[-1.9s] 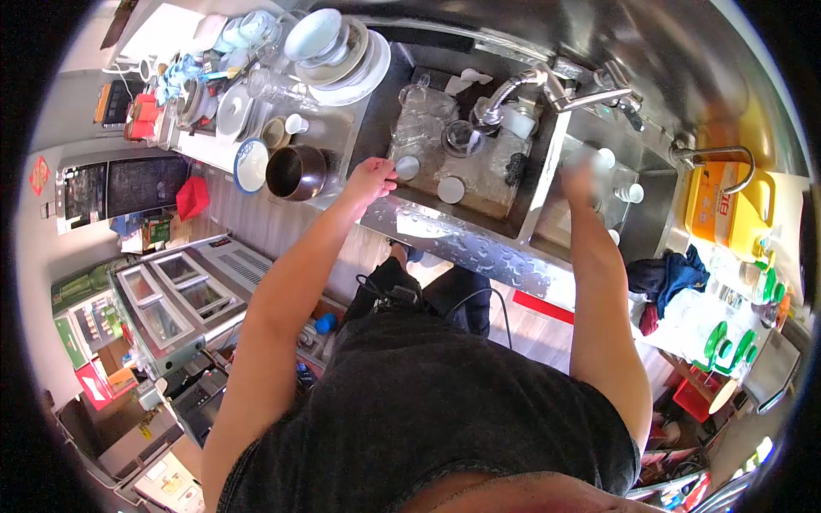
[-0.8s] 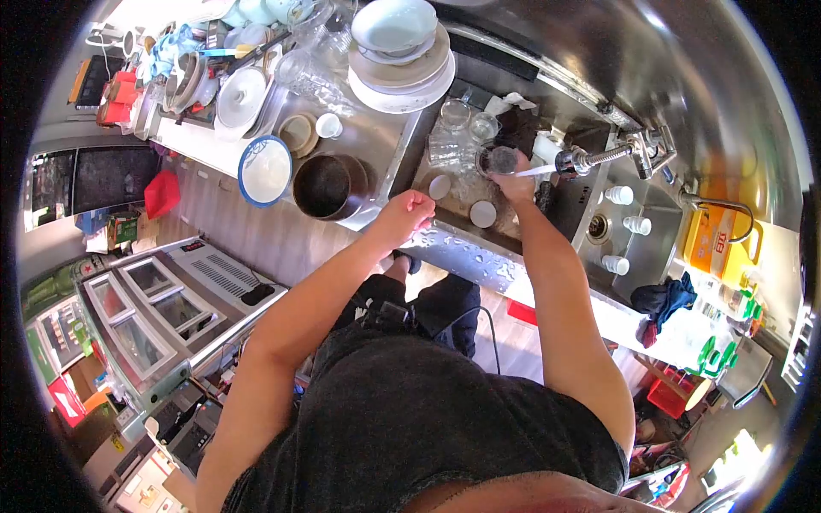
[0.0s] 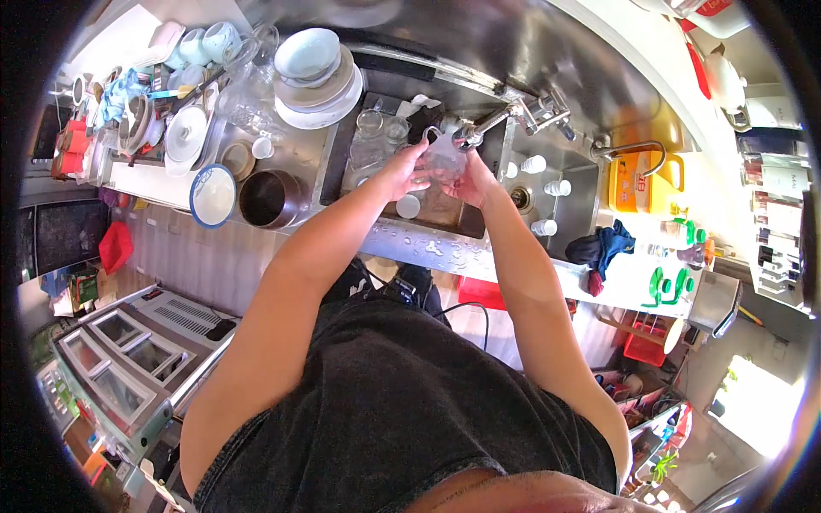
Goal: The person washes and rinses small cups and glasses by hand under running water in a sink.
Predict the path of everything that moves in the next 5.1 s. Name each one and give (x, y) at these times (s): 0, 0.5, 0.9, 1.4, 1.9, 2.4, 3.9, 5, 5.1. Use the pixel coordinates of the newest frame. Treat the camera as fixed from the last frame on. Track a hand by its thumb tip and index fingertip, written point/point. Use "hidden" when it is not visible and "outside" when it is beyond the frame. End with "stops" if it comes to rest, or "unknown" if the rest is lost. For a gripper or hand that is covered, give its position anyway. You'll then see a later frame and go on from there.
clear glass pitcher with handle: (444, 158) (440, 164) (439, 163) (454, 166) (454, 167) (448, 163) (461, 165) (449, 158) (446, 161)
left hand: (427, 138)/(432, 150) (433, 149)/(438, 159) (424, 161)/(427, 162) (449, 156)/(444, 160) (457, 159)/(453, 168) (452, 172)/(449, 180) (461, 170)/(455, 152) (448, 140)/(449, 149) (437, 143)/(441, 158)
right hand: (467, 144)/(443, 156) (447, 145)/(444, 146) (434, 151)/(445, 156) (448, 169)/(483, 155) (450, 180)/(488, 131) (473, 151)/(466, 144) (479, 152)/(462, 155) (467, 150)/(455, 144) (463, 151)/(452, 148)

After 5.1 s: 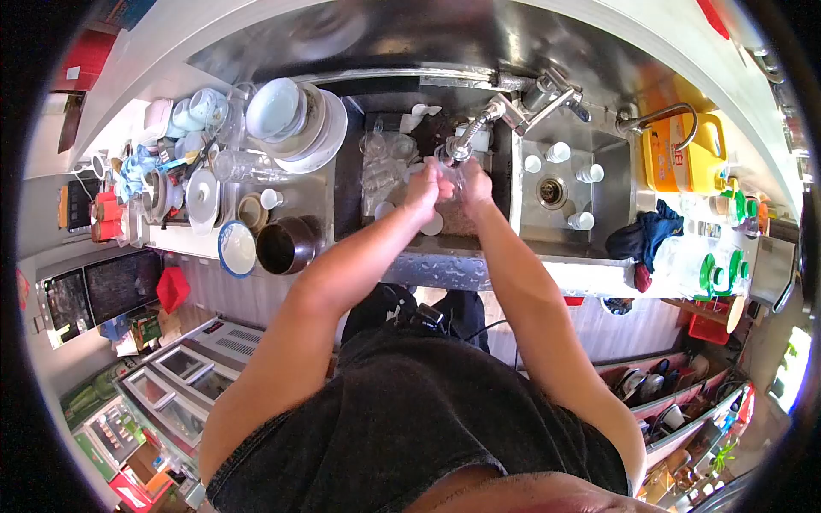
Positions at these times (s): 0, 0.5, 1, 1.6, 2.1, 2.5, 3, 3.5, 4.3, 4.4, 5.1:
clear glass pitcher with handle: (450, 174) (442, 172) (445, 179) (447, 176) (453, 175) (441, 177) (439, 182) (445, 178) (386, 191) (384, 192) (385, 164)
left hand: (433, 160)/(442, 174) (428, 166)/(432, 175) (429, 159)/(427, 167) (451, 186)/(426, 147) (459, 185)/(446, 165) (432, 158)/(438, 167) (410, 157)/(431, 173) (434, 159)/(453, 163) (379, 169)/(400, 165) (374, 168)/(394, 160) (392, 159)/(376, 153)
right hand: (466, 161)/(456, 158) (441, 164)/(449, 173) (458, 159)/(441, 171) (462, 179)/(463, 161) (461, 184)/(475, 160) (440, 180)/(451, 161) (433, 186)/(455, 160) (447, 160)/(458, 159) (385, 161)/(400, 140) (379, 161)/(394, 137) (434, 158)/(423, 166)

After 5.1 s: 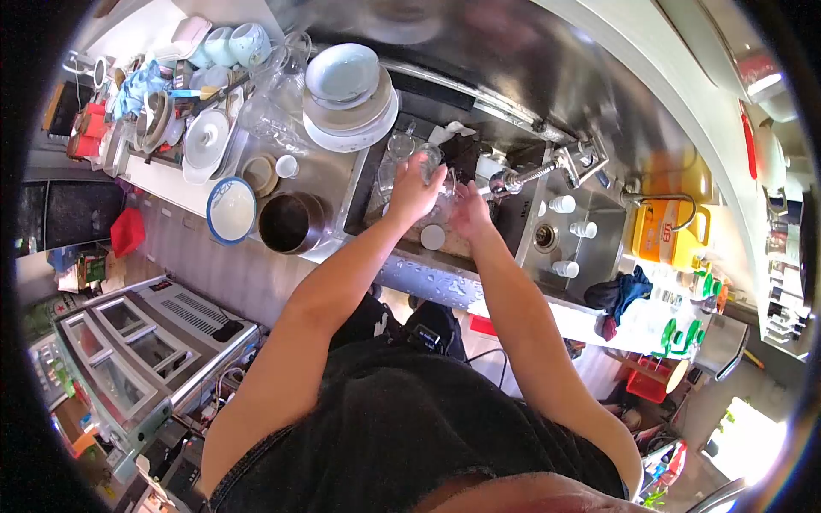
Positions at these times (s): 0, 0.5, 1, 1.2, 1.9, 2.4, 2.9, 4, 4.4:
clear glass pitcher with handle: (430, 171) (464, 193) (485, 193) (483, 204) (479, 218) (483, 216) (480, 207) (463, 185) (470, 196)
left hand: (441, 168)/(421, 157) (448, 168)/(459, 183) (463, 180)/(459, 172) (471, 228)/(489, 207) (460, 224)/(473, 212) (458, 222)/(466, 211) (494, 211)/(494, 216) (456, 172)/(461, 189) (466, 176)/(462, 187)
right hand: (466, 179)/(452, 182) (486, 187)/(461, 187) (505, 186)/(498, 176) (495, 193)/(492, 184) (484, 203)/(486, 200) (486, 202)/(486, 199) (501, 193)/(482, 193) (460, 188)/(473, 175) (477, 186)/(470, 184)

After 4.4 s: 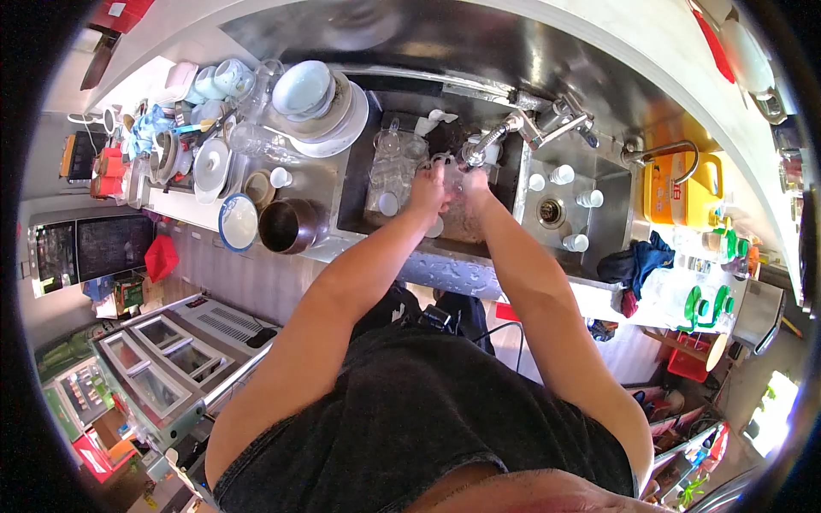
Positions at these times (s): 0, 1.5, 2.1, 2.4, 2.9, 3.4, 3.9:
clear glass pitcher with handle: (450, 178) (470, 182) (473, 193) (459, 181) (459, 191) (457, 175) (454, 181)
left hand: (438, 159)/(440, 171) (461, 184)/(459, 190) (475, 194)/(473, 197) (448, 180)/(469, 172) (470, 171)/(481, 178) (449, 150)/(453, 151) (392, 184)/(389, 179)
right hand: (458, 168)/(452, 167) (457, 203)/(495, 169) (488, 196)/(487, 185) (481, 166)/(480, 167) (460, 210)/(487, 180) (449, 202)/(463, 201) (471, 183)/(464, 192)

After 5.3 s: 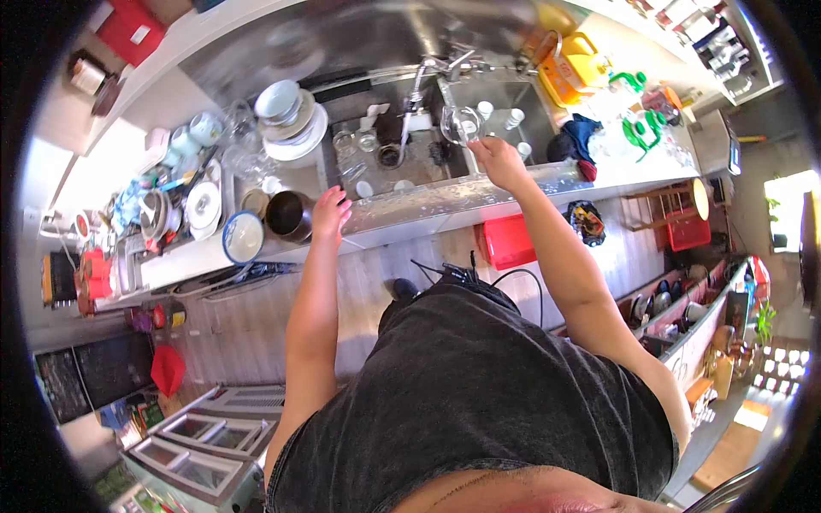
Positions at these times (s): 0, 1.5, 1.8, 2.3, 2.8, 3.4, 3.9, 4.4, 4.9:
clear glass pitcher with handle: (460, 124) (715, 176) (684, 133) (666, 138) hidden hidden hidden hidden hidden
clear glass cup: (351, 164) (351, 164) (351, 164) (351, 164) (351, 164) (351, 164) (351, 164) (351, 168) (400, 136)
left hand: (338, 190)/(338, 187) (470, 201)/(453, 202) (553, 259)/(532, 259) (593, 257)/(568, 263) (543, 260)/(527, 260) (413, 303)/(407, 297) (341, 282)/(336, 278) (336, 218)/(333, 213) (390, 125)/(384, 133)
right hand: (472, 145)/(483, 155) (717, 179)/(713, 183) (690, 136)/(688, 140) (669, 139)/(666, 141) (690, 126)/(688, 124) (552, 168)/(545, 151) (366, 167)/(354, 155) (360, 172)/(344, 157) (401, 139)/(402, 133)

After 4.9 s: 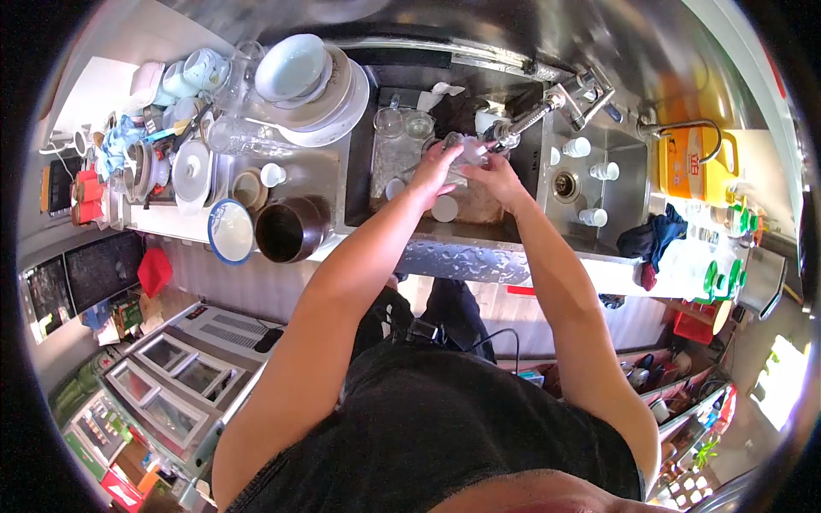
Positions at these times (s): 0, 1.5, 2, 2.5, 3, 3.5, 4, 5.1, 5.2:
clear glass cup: (464, 151) (470, 159) (466, 155) (470, 166) (480, 159) (468, 157) (469, 161) (481, 158) (480, 162)
left hand: (457, 147)/(444, 144) (457, 138)/(469, 168) (445, 140)/(476, 154) (467, 158)/(464, 155) (465, 161)/(464, 162) (454, 147)/(447, 142) (460, 142)/(474, 153) stops
right hand: (465, 172)/(470, 156) (485, 157)/(488, 154) (472, 157)/(468, 143) (473, 161)/(477, 150) (492, 153)/(486, 147) (482, 144)/(476, 144) (478, 150)/(471, 145) (498, 152)/(493, 144) (501, 160)/(500, 152)

